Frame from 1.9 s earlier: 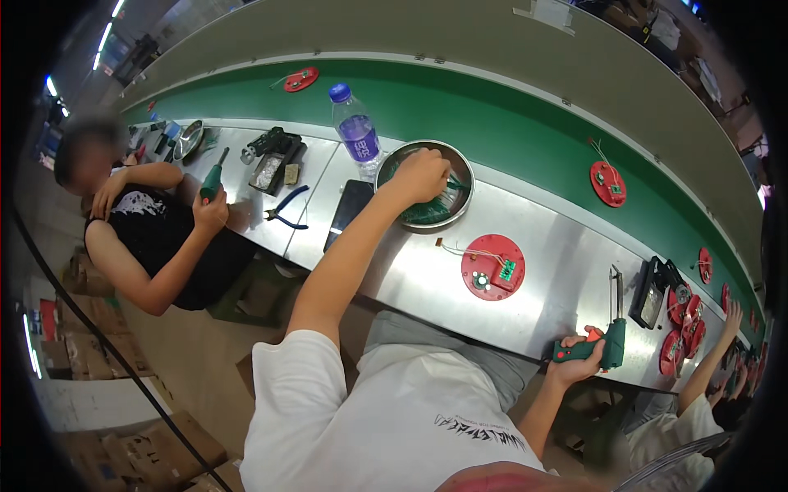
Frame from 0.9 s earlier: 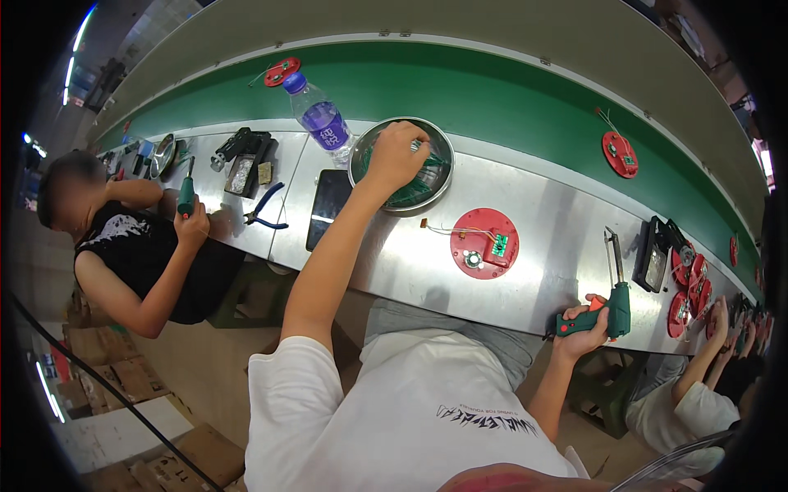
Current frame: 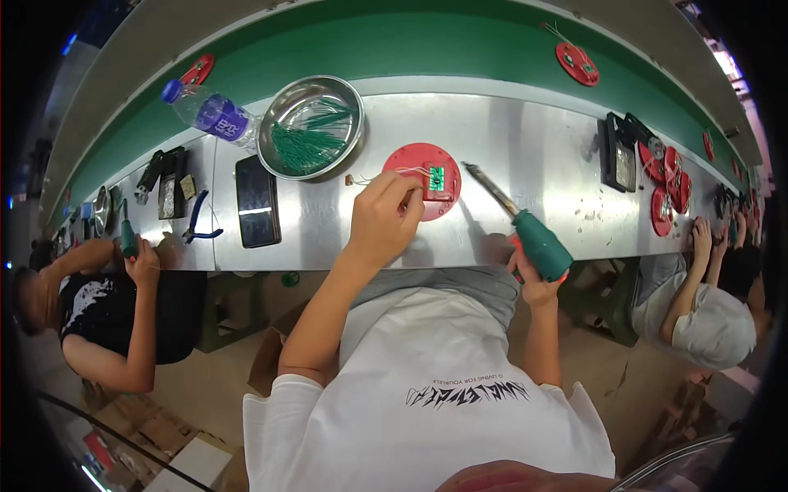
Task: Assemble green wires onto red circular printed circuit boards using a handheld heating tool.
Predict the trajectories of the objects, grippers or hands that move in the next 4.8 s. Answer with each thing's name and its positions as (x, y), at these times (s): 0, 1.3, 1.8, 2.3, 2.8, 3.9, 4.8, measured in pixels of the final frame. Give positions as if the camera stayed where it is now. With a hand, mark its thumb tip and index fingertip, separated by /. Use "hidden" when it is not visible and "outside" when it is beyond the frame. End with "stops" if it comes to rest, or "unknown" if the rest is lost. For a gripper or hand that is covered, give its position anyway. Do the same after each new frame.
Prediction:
green soldering gun: (537, 241) (541, 247) (575, 222) (576, 207) (548, 228) (520, 238) (593, 206)
red circular board: (422, 181) (422, 181) (422, 181) (422, 181) (422, 181) (422, 181) (402, 199)
left hand: (418, 193)/(419, 186) (424, 190)/(423, 186) (438, 190)/(430, 186) (433, 186)/(427, 182) (413, 191)/(412, 182) (417, 189)/(417, 184) (444, 194)/(443, 141)
right hand: (521, 254)/(522, 227) (519, 260)/(518, 248) (559, 231)/(547, 219) (561, 218)/(549, 207) (527, 242)/(534, 211) (506, 258)/(499, 235) (579, 213)/(566, 199)

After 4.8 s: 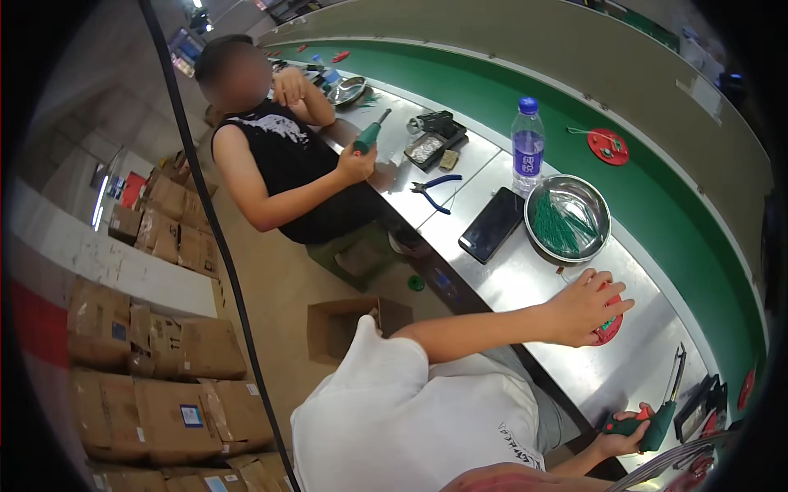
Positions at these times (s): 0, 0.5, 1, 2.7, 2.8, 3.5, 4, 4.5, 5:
green soldering gun: (659, 424) (647, 447) (650, 438) hidden hidden (656, 439) (650, 436) (663, 423) (663, 429)
red circular board: (601, 315) (720, 349) stops
red circular board: (607, 146) (607, 146) (622, 163) (589, 308) stops
left hand: (600, 334)/(632, 302) (655, 203)/(657, 174) (627, 162)/(618, 156) (303, 210)/(316, 183) (303, 211)/(316, 184) (478, 188)/(480, 182) (553, 206)/(551, 200) (579, 186)/(578, 184) (572, 201)/(579, 196)
right hand: (648, 421)/(649, 406) (642, 439)/(642, 422) (643, 433)/(644, 417) (660, 409)/(658, 392) (659, 411)/(657, 393) (648, 436)/(648, 419) (641, 433)/(643, 420) (647, 429)/(647, 414) (653, 423)/(653, 408)

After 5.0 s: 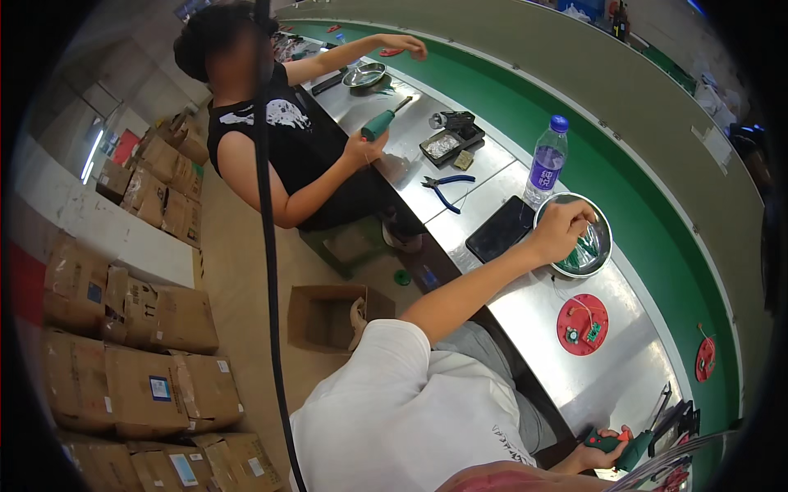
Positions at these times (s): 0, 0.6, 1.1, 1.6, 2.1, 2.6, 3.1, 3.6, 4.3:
green soldering gun: (635, 449) (633, 451) (635, 449) (611, 432) (592, 418) (596, 416) (602, 418) (598, 417) (628, 428)
left hand: (585, 224)/(592, 221) (575, 260)/(583, 260) (578, 278)/(583, 276) (575, 321)/(581, 317) (578, 331)/(583, 328) stops
right hand: (626, 442)/(627, 429) (625, 444)/(626, 432) (624, 442)/(626, 429) (592, 428)/(607, 413) (575, 417)/(584, 405) (577, 415)/(586, 404) (582, 414)/(595, 403) (576, 414)/(586, 405) (618, 431)/(615, 414)

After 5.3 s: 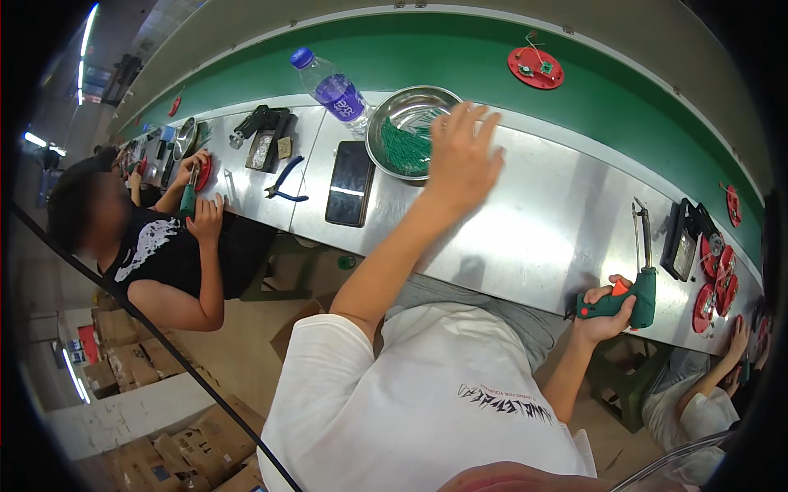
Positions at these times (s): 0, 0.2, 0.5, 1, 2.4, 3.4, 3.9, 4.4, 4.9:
green soldering gun: (643, 295) (641, 293) (642, 292) (700, 254) (660, 203) (660, 202) (661, 202) (662, 203) (668, 208)
bunch of green wires: (405, 146) (405, 146) (425, 156) (426, 165) (416, 153) (422, 153) (422, 153) (422, 153) (433, 166)
left hand: (496, 151)/(495, 116) (423, 124)/(420, 102) (439, 136)/(443, 102) (445, 138)/(446, 132) (405, 122)/(404, 120) (420, 114)/(422, 113) (430, 108)/(434, 92) (435, 105)/(449, 98) (455, 145)/(472, 136)
right hand: (635, 299)/(618, 279) (633, 297)/(617, 278) (633, 297)/(618, 277) (689, 256)/(677, 230) (648, 204)/(638, 189) (646, 204)/(638, 189) (646, 204)/(638, 188) (647, 203)/(639, 187) (652, 213)/(641, 202)

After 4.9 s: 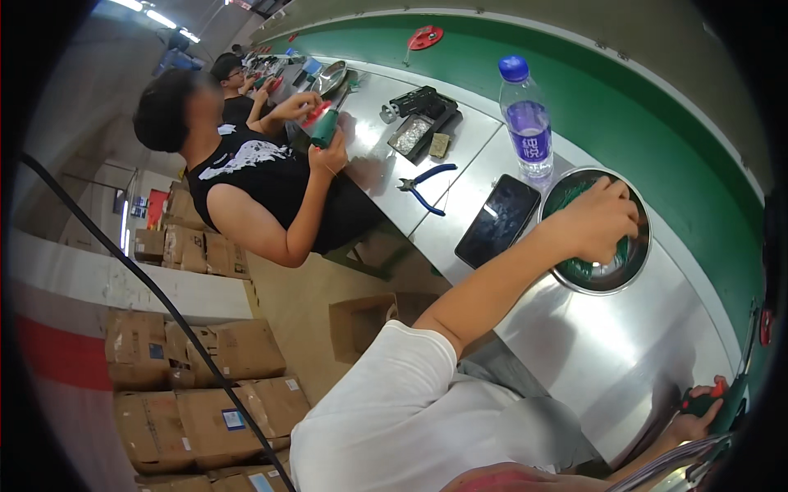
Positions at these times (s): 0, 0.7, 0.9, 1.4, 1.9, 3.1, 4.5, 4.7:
bunch of green wires: (585, 252) (584, 259) (574, 247) (590, 250) (579, 257) (576, 249) (575, 238) (575, 238)
left hand: (613, 240)/(632, 238) (608, 232)/(611, 230) (602, 220)/(605, 219) (598, 216)/(615, 223) (601, 231)/(599, 237) (593, 211)/(596, 212) (621, 192)/(622, 197) (619, 191)/(623, 191)

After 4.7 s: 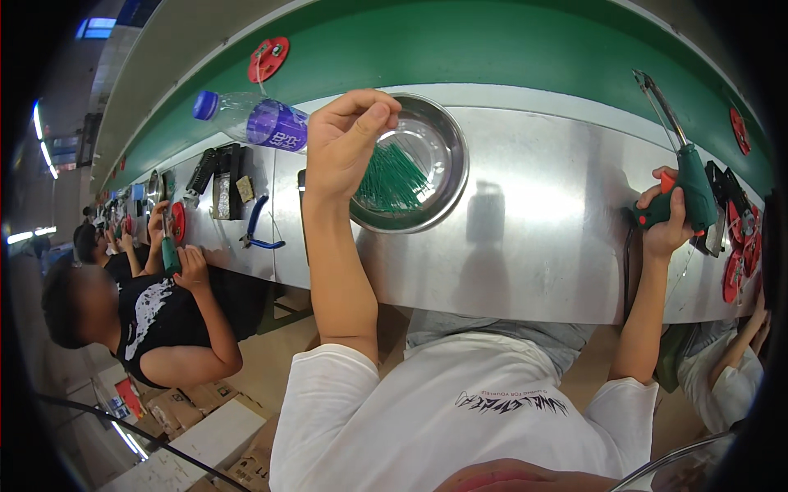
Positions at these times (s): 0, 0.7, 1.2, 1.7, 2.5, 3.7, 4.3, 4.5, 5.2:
red circular board: (268, 59) (268, 59) (268, 59) (268, 59) (268, 59) (268, 59) (268, 59) (268, 59) (581, 187)
left hand: (383, 107)/(392, 102) (366, 122)/(377, 115) (365, 124)/(374, 117) (331, 100)/(341, 86) (340, 105)/(347, 97) (333, 88)/(341, 89) (340, 99)/(336, 97) (401, 28)/(360, 16) (512, 132)/(547, 103)
right hand: (679, 188)/(671, 166) (677, 187)/(670, 164) (677, 188)/(672, 164) (677, 186)/(671, 164) (677, 186)/(673, 163) (677, 185)/(671, 164) (672, 182)/(667, 163) (672, 180)/(666, 165) (683, 170)/(678, 155)

